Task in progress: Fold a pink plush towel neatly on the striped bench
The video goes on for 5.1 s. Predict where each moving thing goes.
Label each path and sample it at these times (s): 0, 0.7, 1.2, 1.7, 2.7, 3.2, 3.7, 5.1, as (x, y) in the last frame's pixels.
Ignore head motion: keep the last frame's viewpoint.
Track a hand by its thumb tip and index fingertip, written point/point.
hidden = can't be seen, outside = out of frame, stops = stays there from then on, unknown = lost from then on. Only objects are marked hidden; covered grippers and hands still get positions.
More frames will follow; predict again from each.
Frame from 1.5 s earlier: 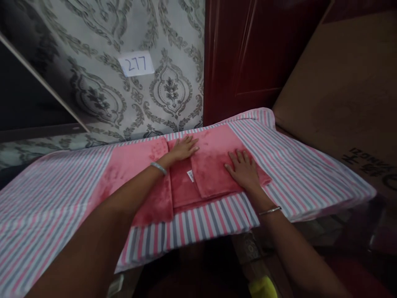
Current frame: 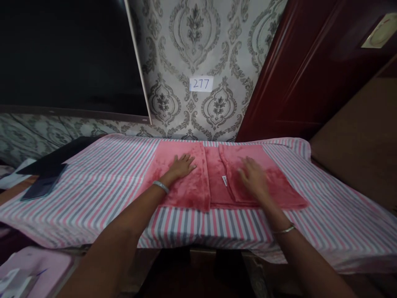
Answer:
left hand: (194, 166)/(194, 158) (195, 160)/(198, 152) (197, 151)/(198, 146) (195, 162)/(198, 154) (171, 154)/(171, 148) (170, 157)/(172, 152) (169, 189)/(171, 174) (165, 186)/(169, 173)
right hand: (238, 170)/(239, 161) (187, 195)/(184, 181) (187, 197)/(184, 181) (188, 195)/(185, 182) (181, 191)/(175, 178) (180, 189)/(176, 178) (177, 190)/(176, 177) (202, 153)/(201, 147)

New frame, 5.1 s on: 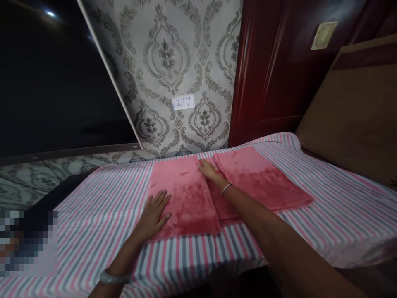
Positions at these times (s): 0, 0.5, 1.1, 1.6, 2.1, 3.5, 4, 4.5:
pink plush towel: (217, 192) (217, 192) (217, 192) (217, 192) (217, 192) (212, 193) (186, 196) (181, 199)
left hand: (168, 214)/(170, 197) (167, 173)/(164, 167) (173, 171)/(169, 165) (172, 171)/(169, 165) (173, 165)/(170, 161) (243, 192)/(232, 174) (156, 159)/(171, 162) (162, 182)/(162, 178)
right hand: (200, 168)/(198, 162) (195, 162)/(195, 154) (189, 163)/(193, 155) (187, 168)/(194, 160) (243, 165)/(241, 157) unknown

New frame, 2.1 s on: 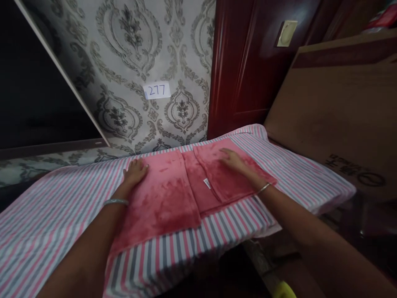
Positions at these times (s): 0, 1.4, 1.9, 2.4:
pink plush towel: (191, 188) (192, 188) (163, 196) (159, 199)
left hand: (149, 163)/(145, 158) (221, 183)/(211, 167) (125, 157)/(146, 160) (135, 183)/(136, 179)

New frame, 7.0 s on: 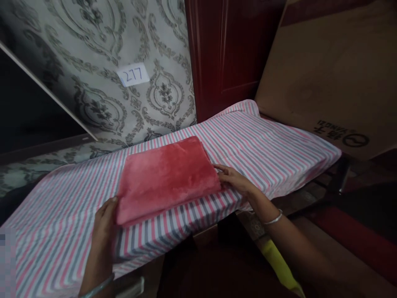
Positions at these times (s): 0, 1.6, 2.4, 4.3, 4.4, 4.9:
pink plush towel: (167, 180) (167, 178) (167, 177) (160, 170) (161, 167) (161, 167)
left hand: (120, 194)/(123, 196) (133, 154)/(132, 161) (132, 196)/(131, 199) (125, 179)/(125, 183) (123, 181)/(123, 185) unknown
right hand: (214, 177)/(209, 168) (197, 145)/(199, 138) (217, 175)/(212, 162) (212, 151)/(212, 147) (216, 151)/(216, 147) (278, 150)/(282, 144)

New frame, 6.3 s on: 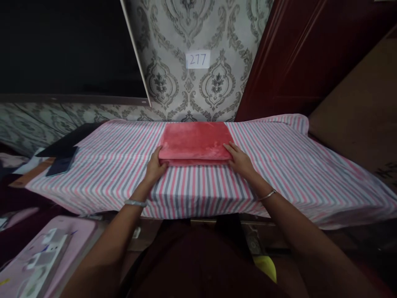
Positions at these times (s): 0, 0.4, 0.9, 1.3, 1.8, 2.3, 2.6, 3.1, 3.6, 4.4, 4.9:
pink plush towel: (196, 143) (197, 144) (195, 145) (195, 145) (195, 145) (196, 144) (198, 144) (195, 163) stops
left hand: (166, 163)/(162, 146) (161, 164)/(163, 151) (184, 125)/(181, 119) (185, 137)/(181, 130) (184, 136)/(181, 130) (165, 146)/(159, 141) (170, 145)/(163, 139) (158, 163)/(153, 156) (204, 180)/(203, 165) (202, 182)/(202, 167) (192, 180)/(192, 166)
right hand: (229, 158)/(224, 145) (232, 161)/(226, 151) (199, 123)/(200, 116) (198, 138)/(199, 131) (200, 138)/(200, 131) (225, 144)/(228, 139) (224, 143)/(226, 139) (233, 167)/(233, 160) (189, 151)/(184, 143) (188, 153)/(183, 144) (177, 148)/(173, 139)

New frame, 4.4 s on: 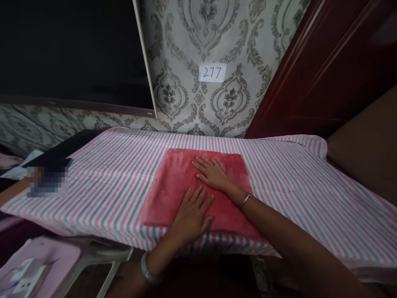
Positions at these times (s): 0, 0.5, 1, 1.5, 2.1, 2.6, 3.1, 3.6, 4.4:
left hand: (213, 216)/(213, 197) (202, 216)/(202, 196) (193, 218)/(195, 198) (190, 214)/(193, 197) (188, 211)/(192, 194) (236, 178)/(242, 168) (233, 176)/(237, 163) (234, 173)/(237, 160) (212, 165)/(217, 158)
right hand: (196, 175)/(191, 163) (184, 169)/(180, 157) (169, 174)/(165, 162) (168, 172)/(165, 160) (194, 194)/(188, 181) (207, 214)/(201, 194) (208, 216)/(202, 193) (208, 215)/(202, 194) (190, 201)/(183, 192)

